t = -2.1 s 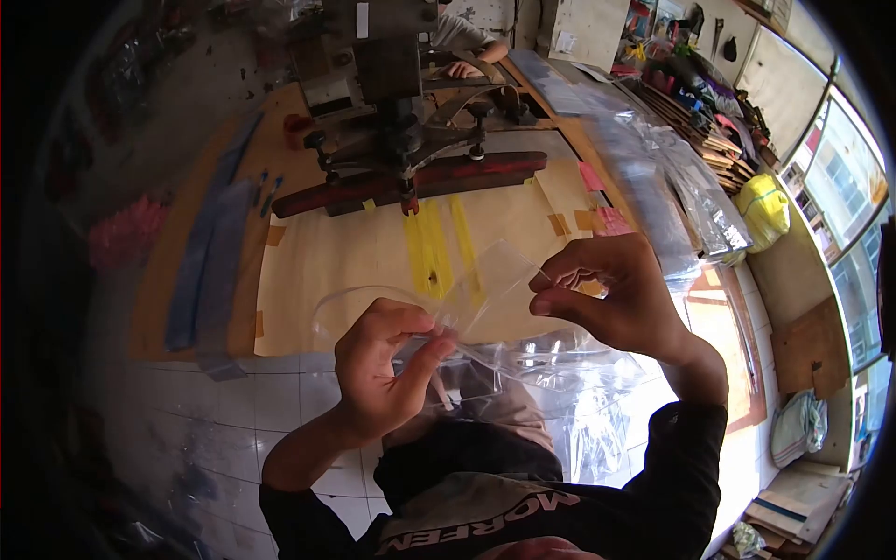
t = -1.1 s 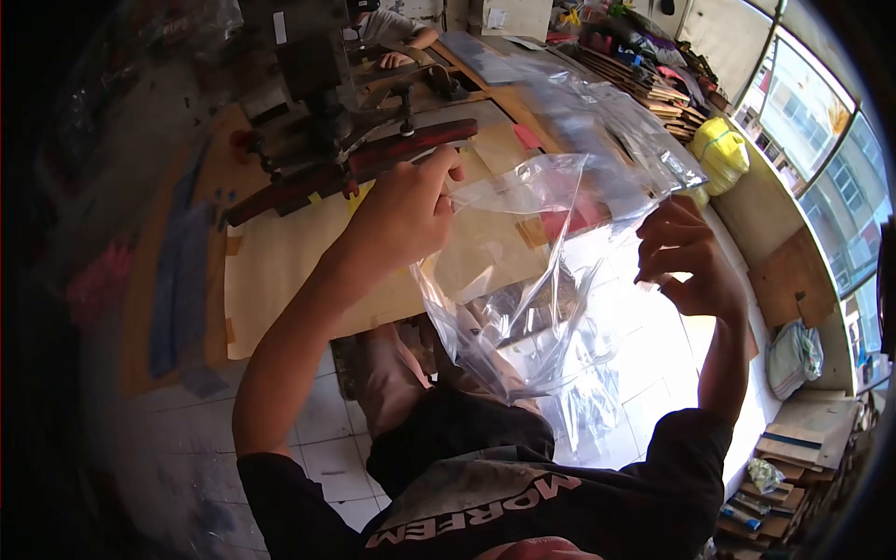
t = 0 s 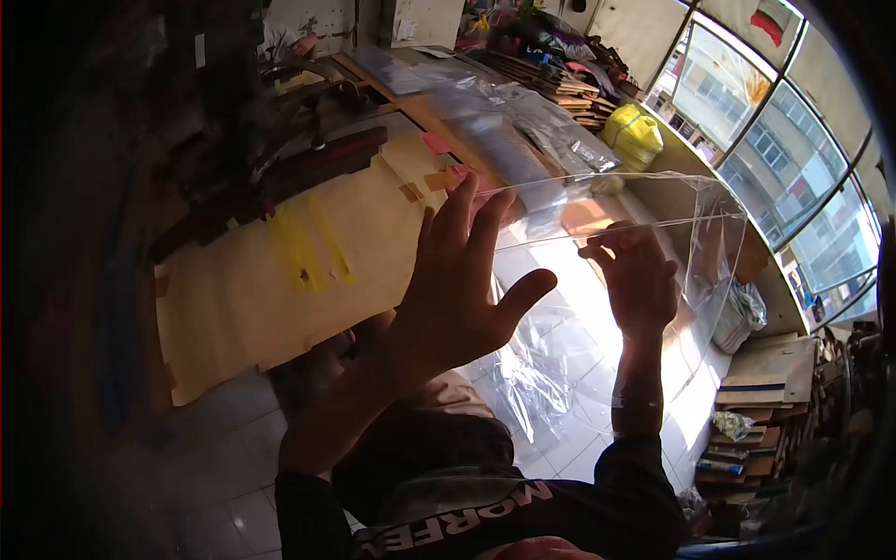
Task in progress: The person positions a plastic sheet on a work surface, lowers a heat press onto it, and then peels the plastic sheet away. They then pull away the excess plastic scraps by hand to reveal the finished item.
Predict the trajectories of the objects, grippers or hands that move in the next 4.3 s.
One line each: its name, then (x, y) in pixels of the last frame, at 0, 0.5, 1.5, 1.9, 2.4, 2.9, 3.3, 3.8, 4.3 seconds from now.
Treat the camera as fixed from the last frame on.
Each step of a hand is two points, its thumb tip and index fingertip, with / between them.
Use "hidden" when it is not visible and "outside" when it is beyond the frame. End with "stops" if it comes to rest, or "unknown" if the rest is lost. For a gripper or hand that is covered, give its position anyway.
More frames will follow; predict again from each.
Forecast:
clear plastic bag: (623, 266) (543, 282) (471, 350) (467, 379) (489, 387) (490, 368) (489, 298) (562, 268) (549, 298)
left hand: (551, 285)/(516, 200) (443, 317)/(435, 310) (461, 219)/(471, 196) (484, 228)/(502, 230) (501, 272)/(505, 254) (474, 252)/(493, 216) (433, 180)/(458, 182) (463, 282)/(458, 237) (494, 226)/(504, 214)
right hand: (680, 265)/(623, 234) (580, 237)/(574, 178) (610, 313)/(574, 297) (617, 325)/(604, 333) (621, 327)/(618, 339) (607, 292)/(569, 280) (619, 242)/(538, 177) (685, 229)/(641, 156) (643, 250)/(632, 215)

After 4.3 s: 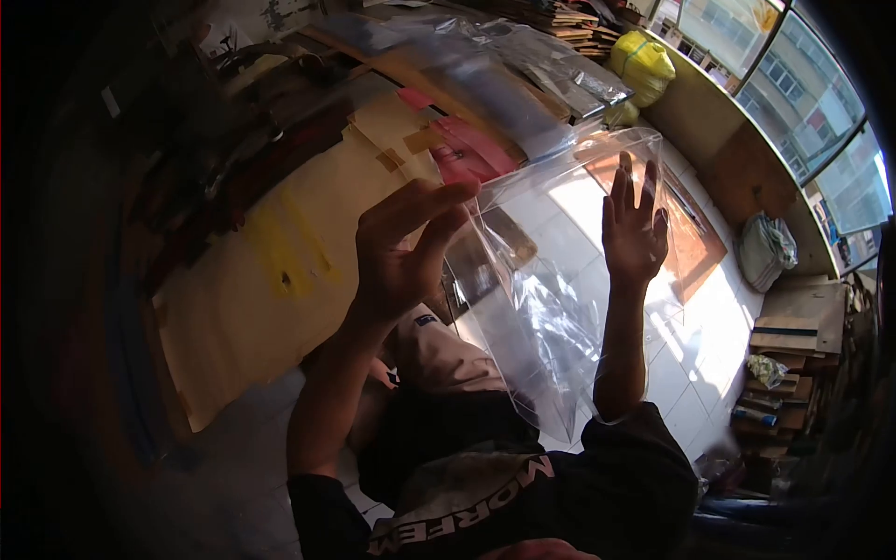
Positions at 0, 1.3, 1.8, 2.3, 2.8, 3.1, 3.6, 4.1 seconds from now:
clear plastic bag: (560, 273) (509, 201) (576, 230) (630, 293) (554, 295) (524, 250) stops
left hand: (464, 209)/(474, 190) (352, 5)/outside (451, 73)/(461, 67) (518, 291)/(519, 225) (367, 298)/(361, 263) (369, 300)/(363, 270) (367, 311)/(364, 283) (367, 316)/(368, 276)
right hand: (673, 206)/(656, 162) (643, 347)/(647, 239) (668, 325)/(677, 270) (733, 266)/(727, 255) (633, 378)/(634, 375) (636, 409)/(643, 410) (573, 269)/(581, 263) (606, 100)/(609, 115)

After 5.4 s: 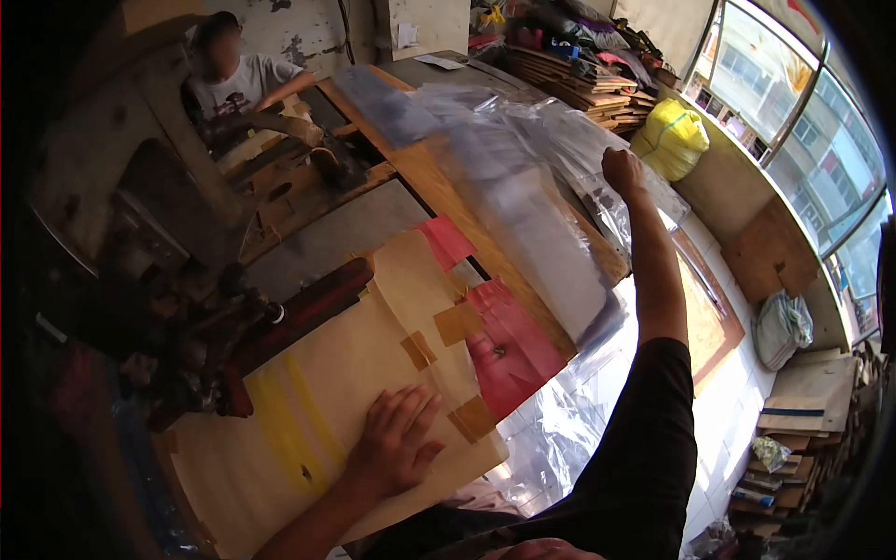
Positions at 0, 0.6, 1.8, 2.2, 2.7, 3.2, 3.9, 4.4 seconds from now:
clear plastic sheet with handle: (588, 161) (650, 122) outside outside outside outside (399, 472) (396, 473)
right hand: (610, 155)/(612, 158) (712, 79)/(710, 79) unknown

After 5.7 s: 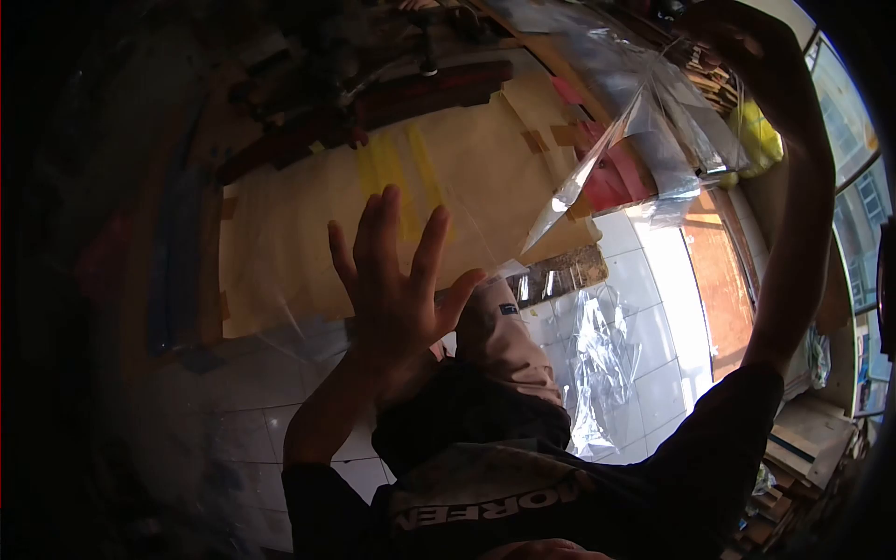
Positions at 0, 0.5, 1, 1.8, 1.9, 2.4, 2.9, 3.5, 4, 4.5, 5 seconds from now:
clear plastic sheet with handle: (546, 196) (504, 210) (389, 215) (486, 253) (478, 251) (417, 266) (370, 288) (376, 341) (425, 343) (330, 324) (351, 368)
left hand: (476, 269)/(448, 208) (444, 181)/(442, 177) (381, 55)/(373, 79) (202, 167)/(217, 166) (196, 177)/(211, 172) (193, 210)/(206, 193) (217, 254)/(231, 234) (270, 326)/(244, 318) (364, 322)/(347, 269) (205, 202)/(211, 218) (275, 54)/(242, 155)
right hand: (686, 28)/(676, 19) (739, 60)/(724, 42) (562, 340)/(559, 308) (671, 280)/(648, 271) (667, 276)/(647, 265) (615, 240)/(600, 226) (547, 240)/(539, 210) (619, 267)/(609, 244) (597, 291)/(585, 271) (598, 295)/(581, 281) (437, 323)/(428, 296)

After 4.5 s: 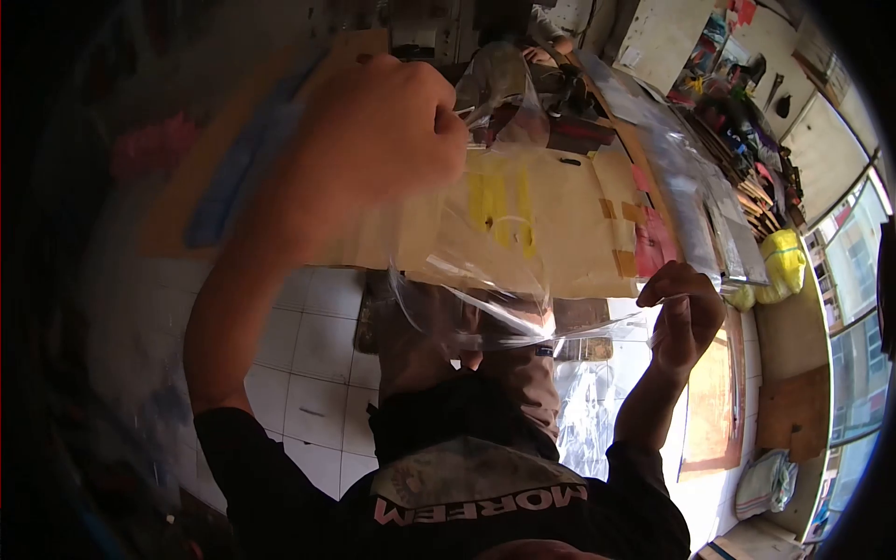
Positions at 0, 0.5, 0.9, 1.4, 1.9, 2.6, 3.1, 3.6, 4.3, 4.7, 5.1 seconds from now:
clear plastic sheet with handle: (497, 252) (517, 283) (510, 277) (565, 259) (693, 239) (783, 424) (743, 345) (733, 349) (705, 391) (624, 346) (577, 263)
left hand: (446, 115)/(426, 131) (598, 78)/(520, 106) (614, 87)/(523, 116) (474, 143)/(496, 121) (646, 138)/(661, 107) (742, 339)/(744, 330) (718, 241)/(730, 225) (680, 238)/(684, 199) (621, 306)/(628, 268) (520, 232)/(524, 221) (449, 162)/(454, 176)
right hand: (673, 292)/(660, 286) (577, 278)/(583, 255) (600, 231)/(608, 213) (722, 176)/(717, 150) unknown

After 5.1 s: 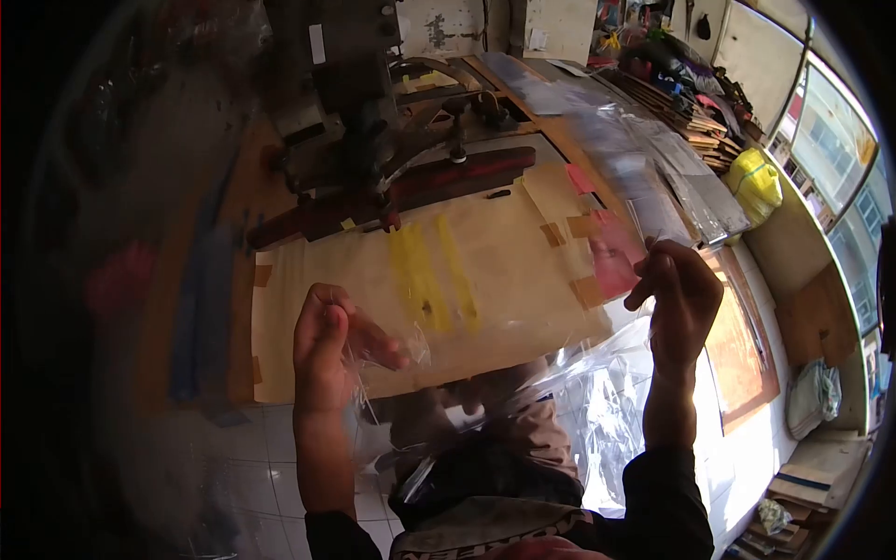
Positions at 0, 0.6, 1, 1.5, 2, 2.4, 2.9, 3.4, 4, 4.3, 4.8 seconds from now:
clear plastic sheet with handle: (497, 364) (436, 308) (420, 314) (411, 313) (412, 312) (408, 308) (412, 311) (412, 309) (412, 315) (397, 321) (403, 312)
left hand: (329, 300)/(346, 304) (303, 305)/(314, 301) (282, 319)/(289, 313) (266, 331)/(271, 324) (267, 329)/(274, 328) (263, 322)/(270, 329) (263, 320)/(268, 324) (260, 319)/(265, 324) (291, 295)/(293, 296) (294, 297)/(298, 289) (292, 297)/(304, 295)
right hand: (660, 255)/(650, 239) (545, 228)/(533, 229) (517, 232)/(508, 227) (508, 231)/(497, 226) (506, 238)/(492, 241) (506, 237)/(494, 243) (509, 238)/(493, 246) (514, 240)/(495, 250) (539, 217)/(521, 225) (569, 209)/(550, 218) (579, 211)/(566, 225)

